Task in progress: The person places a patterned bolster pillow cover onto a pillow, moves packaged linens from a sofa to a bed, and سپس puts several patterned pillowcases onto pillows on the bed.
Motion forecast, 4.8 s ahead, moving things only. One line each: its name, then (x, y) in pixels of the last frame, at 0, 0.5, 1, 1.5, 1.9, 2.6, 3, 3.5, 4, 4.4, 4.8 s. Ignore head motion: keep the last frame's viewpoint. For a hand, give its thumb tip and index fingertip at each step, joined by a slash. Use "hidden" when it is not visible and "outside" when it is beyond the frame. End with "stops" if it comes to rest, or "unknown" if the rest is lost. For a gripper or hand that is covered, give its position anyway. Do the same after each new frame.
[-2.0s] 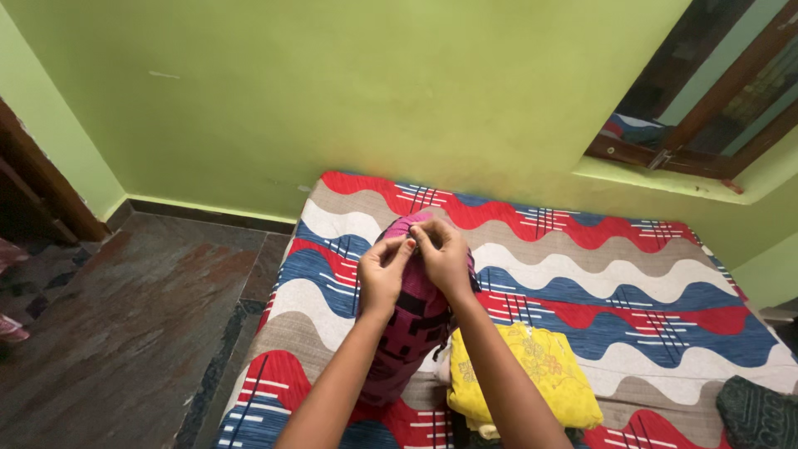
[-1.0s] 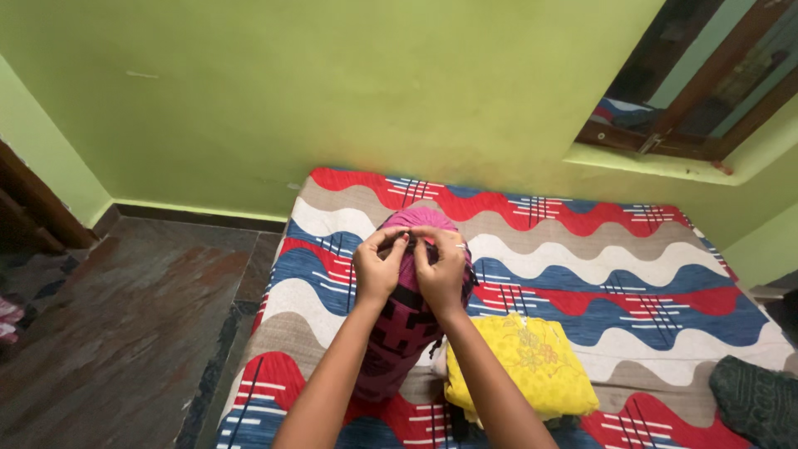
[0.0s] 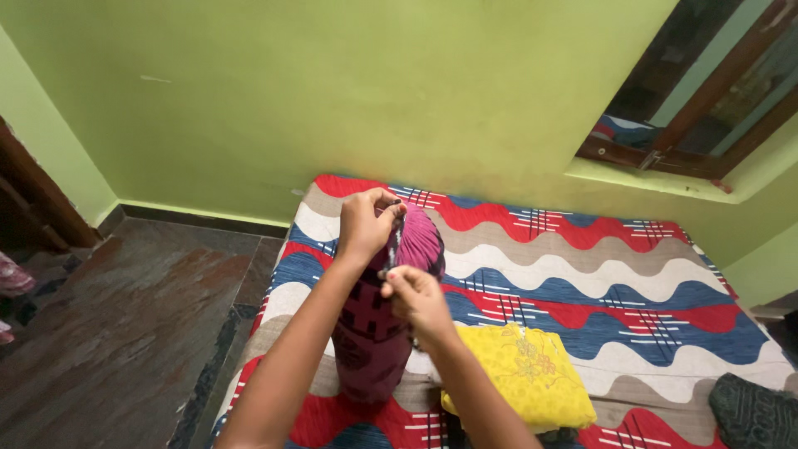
pink and black patterned bolster pillow: (384, 312) (395, 298) (391, 315) (387, 314) (390, 315) (394, 311) (385, 315) (397, 310) (394, 315) (396, 316) (389, 315)
left hand: (401, 204)/(399, 204) (408, 215)/(402, 212) (415, 220)/(405, 218) (413, 221)/(411, 219) (415, 227)/(407, 222) (405, 228)/(402, 222) (399, 231)/(394, 229) (394, 227)/(390, 230) (400, 238)/(392, 238) (398, 257)/(388, 239) (403, 230)/(402, 213)
right hand: (398, 276)/(393, 283) (337, 271)/(334, 261) (432, 247)/(436, 247) (407, 239)/(424, 232) (406, 231)/(399, 211) (416, 232)/(402, 229) (429, 226)/(430, 210) (461, 228)/(454, 220) (409, 241)/(418, 224) (413, 240)/(415, 230) (415, 238)/(412, 236)

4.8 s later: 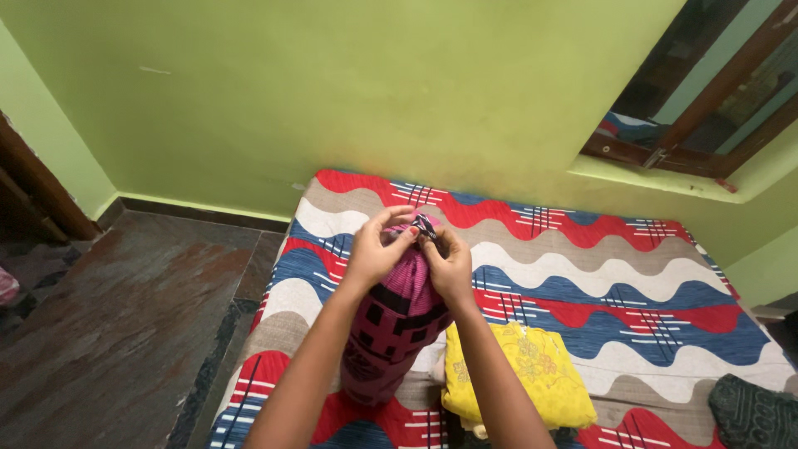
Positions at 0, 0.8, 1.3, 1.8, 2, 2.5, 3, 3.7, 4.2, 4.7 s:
left hand: (412, 231)/(411, 214) (426, 251)/(434, 233) (406, 235)/(407, 230) (405, 238)/(405, 230) (409, 244)/(410, 237) (412, 257)/(421, 240) (416, 238)/(420, 230) (411, 231)/(409, 228) (415, 238)/(418, 233) (421, 245)/(419, 236)
right hand: (423, 239)/(421, 237) (433, 237)/(433, 225) (421, 249)/(419, 240) (431, 266)/(427, 255) (428, 254)/(433, 239) (429, 247)/(429, 239) (426, 244)/(426, 251) (418, 242)/(417, 241) (420, 246)/(426, 220) (426, 236)/(433, 239)

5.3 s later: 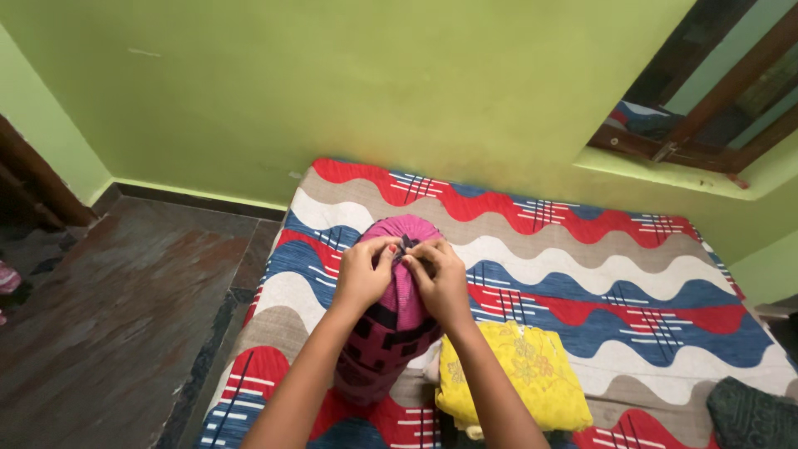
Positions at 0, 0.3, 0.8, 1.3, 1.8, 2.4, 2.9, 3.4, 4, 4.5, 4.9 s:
left hand: (394, 245)/(398, 238) (395, 249)/(392, 239) (392, 261)/(369, 245) (386, 253)/(374, 250) (391, 245)/(379, 249) (374, 259)/(374, 255) (389, 266)/(389, 269) (380, 238)/(377, 239) (399, 250)/(394, 228) (399, 265)/(385, 225) (410, 274)/(385, 221)
right hand: (405, 258)/(411, 253) (405, 258)/(411, 229) (404, 266)/(399, 258) (397, 248)/(402, 239) (404, 258)/(399, 247) (407, 255)/(407, 248) (414, 262)/(404, 227) (404, 243)/(401, 227) (404, 248)/(411, 246) (402, 242)/(408, 242) (391, 239)/(410, 231)

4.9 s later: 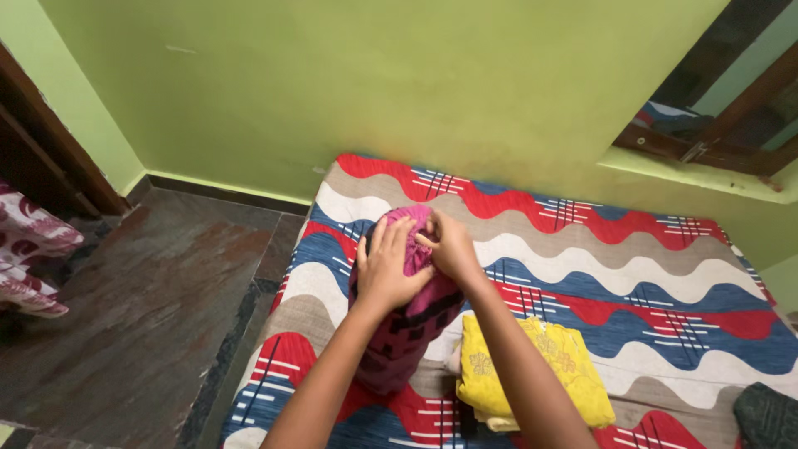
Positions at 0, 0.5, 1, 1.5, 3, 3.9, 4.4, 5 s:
pink and black patterned bolster pillow: (404, 312) (418, 324) (421, 326) (420, 337) (694, 374) outside outside outside
left hand: (433, 271)/(411, 218) (443, 275)/(437, 239) (444, 293)/(436, 256) (361, 319)/(352, 309) outside outside outside outside
right hand: (415, 236)/(434, 229) (445, 247)/(442, 233) (443, 268)/(439, 248) (489, 279)/(464, 278) outside/(725, 428) outside outside unknown

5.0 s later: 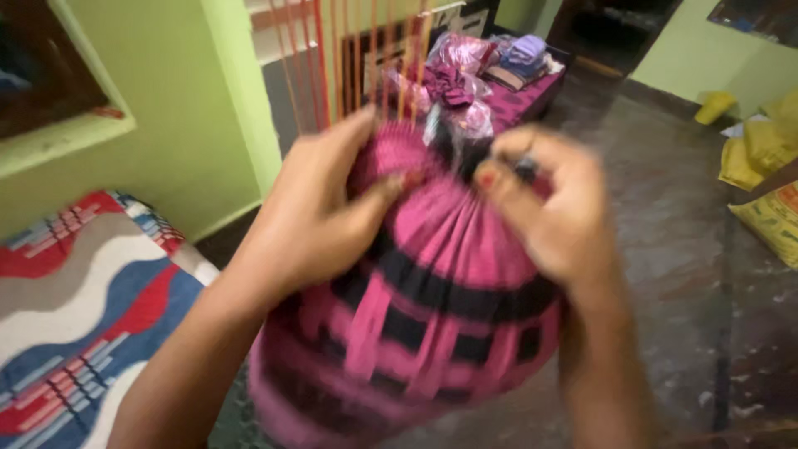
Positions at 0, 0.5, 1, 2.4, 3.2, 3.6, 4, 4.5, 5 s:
pink and black patterned bolster pillow: (411, 293) (517, 216) (551, 175) (463, 117) (448, 92) stops
left hand: (394, 194)/(370, 171) (493, 156)/(496, 136) (556, 140)/(551, 120) (492, 190)/(497, 186) outside outside outside (478, 119)/(479, 121) (496, 140)/(494, 145)
right hand: (486, 175)/(490, 172) (530, 143)/(544, 137) (597, 126)/(597, 140) (509, 198)/(516, 196) (554, 114)/(550, 119) (552, 89)/(548, 93) (541, 93)/(538, 96) (513, 107)/(512, 113) (520, 131)/(519, 135)

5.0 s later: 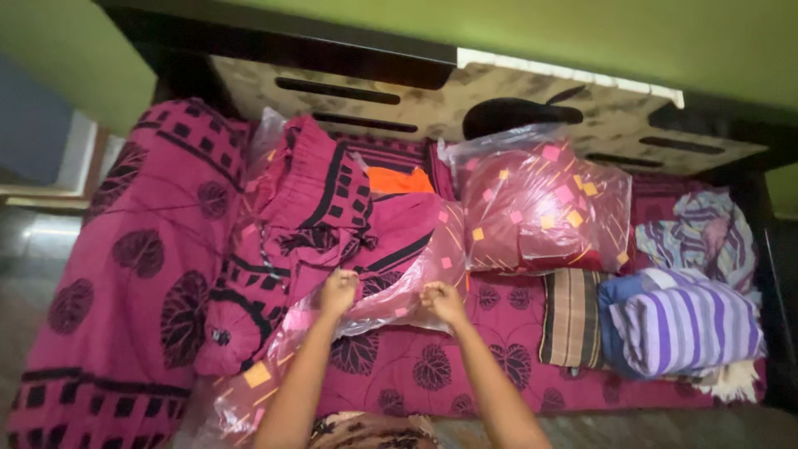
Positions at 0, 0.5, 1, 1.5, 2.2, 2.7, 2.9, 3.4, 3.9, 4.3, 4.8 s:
red cushion in clear plastic wrap: (409, 264) (432, 275) (369, 259) outside outside outside outside outside outside outside outside
pink pillowcase with black stripe: (389, 237) (390, 243) (326, 246) (393, 307) (454, 305) (352, 390) (282, 426) (61, 397) outside outside outside
left hand: (357, 271)/(357, 271) (365, 295)/(362, 286) (312, 309)/(317, 305) (360, 259)/(369, 258) (500, 308)/(501, 305) (359, 351)/(359, 342) (291, 400)/(295, 386) (44, 421)/(37, 382) outside outside outside
right hand: (425, 285)/(419, 286) (446, 305)/(463, 302) (416, 265)/(417, 255) (509, 317)/(518, 300) (578, 402)/(587, 391) (396, 396)/(403, 370) (310, 408)/(295, 364) (90, 355)/(68, 358) outside outside outside

